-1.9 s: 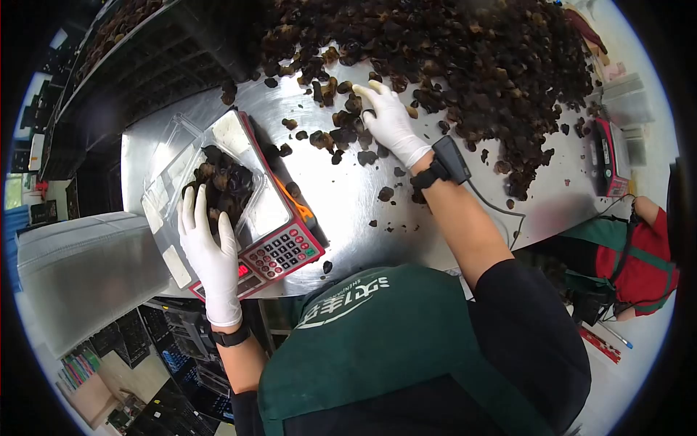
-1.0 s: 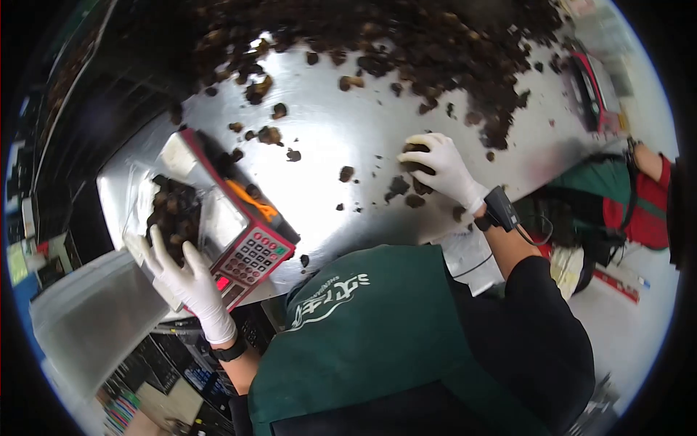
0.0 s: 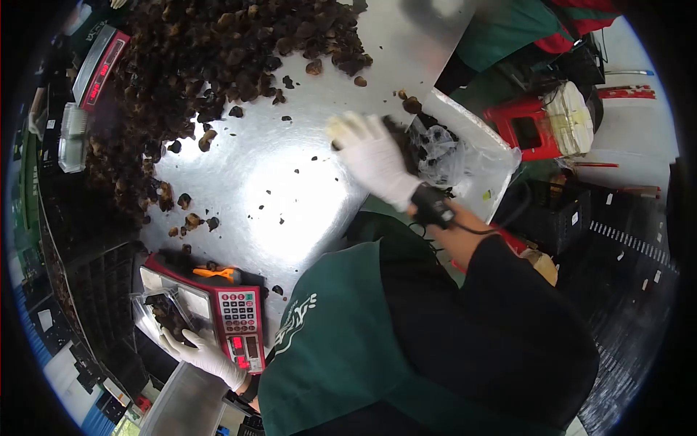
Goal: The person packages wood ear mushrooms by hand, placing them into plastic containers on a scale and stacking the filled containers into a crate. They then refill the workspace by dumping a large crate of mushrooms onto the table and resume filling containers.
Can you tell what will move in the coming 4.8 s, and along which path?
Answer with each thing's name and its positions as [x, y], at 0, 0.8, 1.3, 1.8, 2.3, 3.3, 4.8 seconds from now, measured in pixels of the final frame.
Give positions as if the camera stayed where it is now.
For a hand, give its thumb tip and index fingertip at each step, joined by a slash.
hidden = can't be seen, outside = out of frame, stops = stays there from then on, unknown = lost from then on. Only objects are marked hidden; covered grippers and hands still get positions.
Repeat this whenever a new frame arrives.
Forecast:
handful of wood ear mushrooms: hidden hidden hidden hidden hidden [193, 169] [161, 228]
left hand: [181, 332]/[162, 328] [176, 333]/[154, 330] [193, 345]/[159, 343] [209, 332]/[181, 326] [239, 296]/[217, 280] [251, 294]/[231, 274] [247, 319]/[226, 309]
right hand: [350, 150]/[332, 128] [314, 51]/[317, 17] [279, 55]/[262, 19] [218, 115]/[197, 87] [164, 120]/[143, 105] [215, 158]/[192, 158] [154, 225]/[154, 237]

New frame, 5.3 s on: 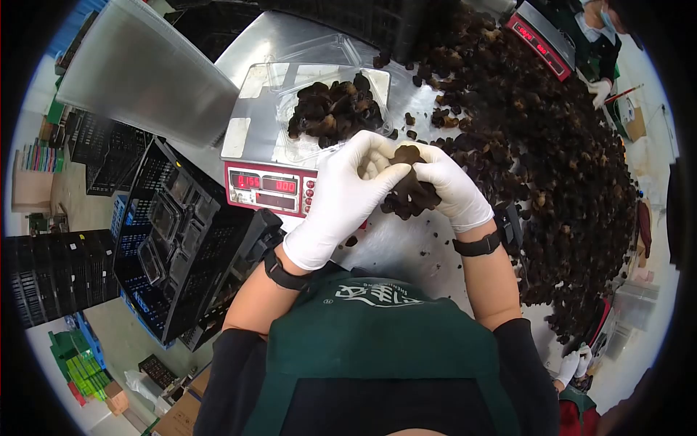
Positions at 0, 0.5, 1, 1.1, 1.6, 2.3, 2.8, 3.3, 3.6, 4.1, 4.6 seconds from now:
clear plastic clamshell container: [335, 106] [335, 106] [335, 106] [335, 106] [335, 106] [338, 109] [335, 111] [337, 116] [320, 175] [156, 249] [132, 274]
handful of wood ear mushrooms: [411, 185] [415, 192] [410, 189] [409, 177] [335, 100] hidden hidden hidden hidden hidden hidden
left hand: [399, 169]/[392, 156] [401, 183]/[397, 172] [392, 181]/[390, 170] [383, 177]/[382, 162] [310, 185]/[312, 162] [278, 63]/[259, 55] [257, 125]/[282, 106] [286, 155]/[272, 114] [268, 250]/[241, 210] [155, 285]/[149, 280] [147, 293]/[140, 297]
right hand: [405, 169]/[387, 163] [413, 178]/[395, 172] [406, 174]/[394, 176] [407, 160]/[394, 162] [335, 92]/[323, 76] [472, 168]/[477, 147] [423, 126]/[420, 112] [387, 127]/[381, 118] [366, 195]/[359, 180] [241, 220]/[233, 203] [260, 169]/[265, 165]

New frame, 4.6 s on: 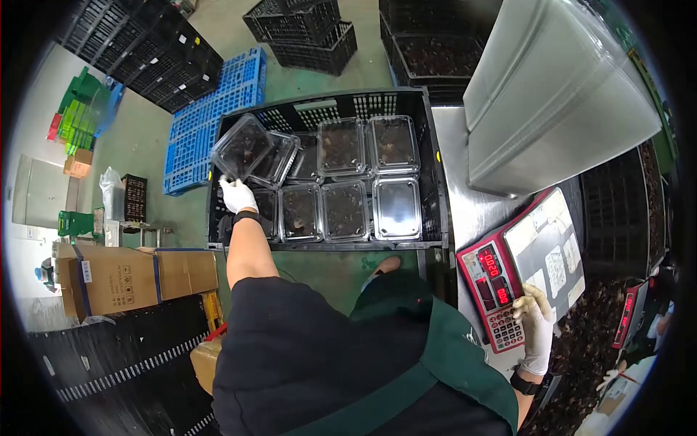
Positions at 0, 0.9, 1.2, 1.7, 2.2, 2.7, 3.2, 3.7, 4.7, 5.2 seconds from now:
large black plastic crate: [623, 213] [623, 213] [623, 213] [642, 213] [630, 207] [624, 189] [622, 187] [616, 204] [651, 248] hidden
left hand: [237, 181]/[225, 174] [421, 183]/[430, 180] [600, 297]/[610, 297] [647, 217]/[649, 204] [646, 208]/[645, 193] [613, 83]/[611, 68] [607, 84]/[603, 72] [608, 80]/[606, 72] unknown
right hand: [531, 298]/[524, 286] [556, 308]/[551, 296] [603, 340]/[603, 329] [647, 257]/[644, 256] [657, 258]/[654, 256] [648, 263]/[656, 261] [648, 268]/[659, 261] [648, 290]/[656, 278] [622, 338]/[625, 330] unknown

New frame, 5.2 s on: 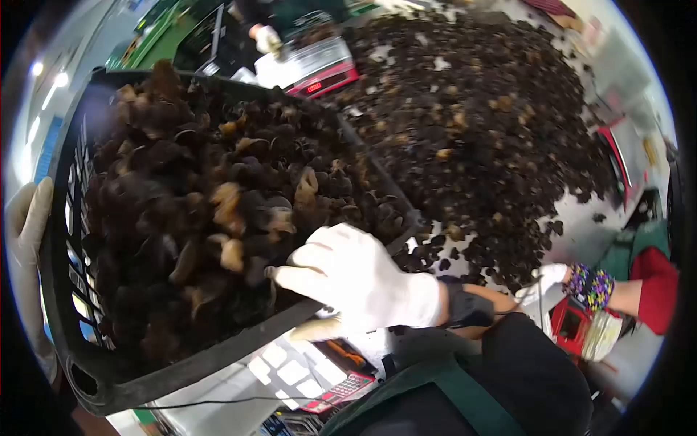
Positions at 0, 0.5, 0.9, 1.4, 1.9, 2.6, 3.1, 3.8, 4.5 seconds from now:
large black plastic crate: [218, 223] [357, 156] [536, 88] [485, 113] [526, 118] [483, 128] [424, 127] [513, 104] [545, 73]
left hand: [45, 198]/[51, 215] [22, 216]/[69, 116] [570, 60]/[506, 24] outside [458, 113]/[442, 112] [264, 140]/[267, 98] [197, 221]/[207, 200] [259, 63]/[279, 56] unknown
right hand: [293, 326]/[279, 272] [458, 220]/[458, 191] [536, 165]/[524, 157] [550, 143]/[538, 137] [538, 163]/[525, 156] [510, 190]/[494, 174] [505, 160]/[487, 150] [558, 128]/[548, 126] [561, 100]/[552, 85]

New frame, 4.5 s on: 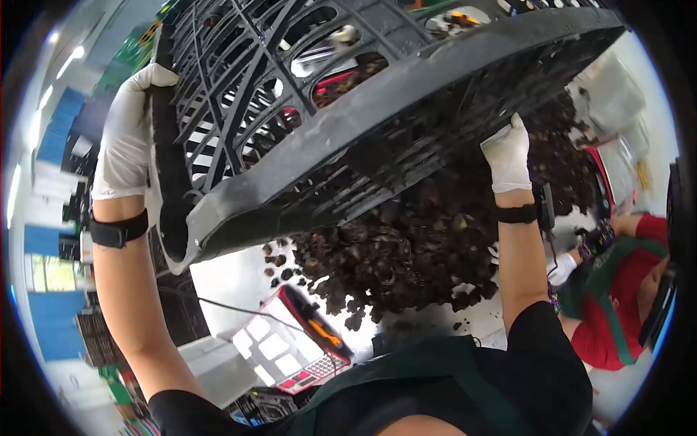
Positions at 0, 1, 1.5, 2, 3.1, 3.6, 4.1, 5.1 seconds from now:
large black plastic crate: [359, 120] [188, 244] [224, 405] outside outside hidden hidden hidden
left hand: [173, 67]/[184, 66] [156, 315]/[158, 295] [224, 411]/[209, 407] outside outside [260, 435]/outside [327, 394]/[333, 395] [364, 325]/[361, 316]
right hand: [511, 111]/[499, 97] [287, 93]/[273, 92] outside/[228, 407] outside outside [255, 429]/[248, 423] [423, 351]/[428, 341] [408, 321]/[408, 318]

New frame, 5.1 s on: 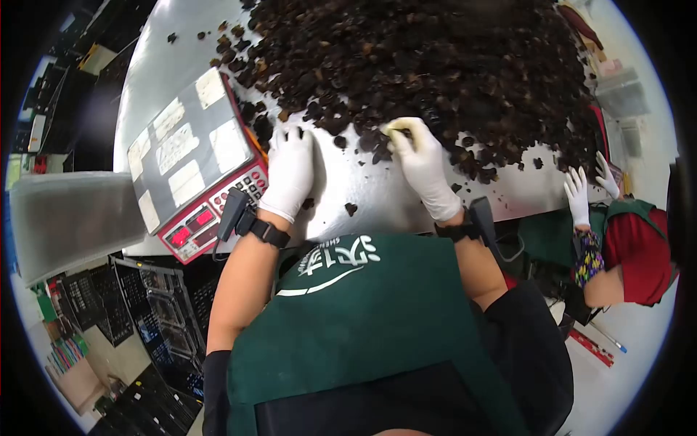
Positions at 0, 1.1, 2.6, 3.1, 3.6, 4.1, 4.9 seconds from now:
large handful of wood ear mushrooms: hidden [369, 130] [377, 127] [312, 118] [240, 116] [359, 146] [377, 139]
small handful of wood ear mushrooms: hidden [324, 176] [305, 171] [138, 227] [196, 167] hidden hidden
left hand: [305, 149]/[304, 133] [323, 181]/[322, 171] [297, 154]/[311, 147] [128, 217]/[127, 202] [206, 164]/[203, 148] [317, 165]/[296, 109] unknown
right hand: [391, 135]/[391, 130] [374, 126]/[374, 121] [392, 97]/[370, 98] [316, 78]/[285, 96] [237, 83]/[229, 95] [367, 117]/[347, 113] [396, 114]/[377, 104]

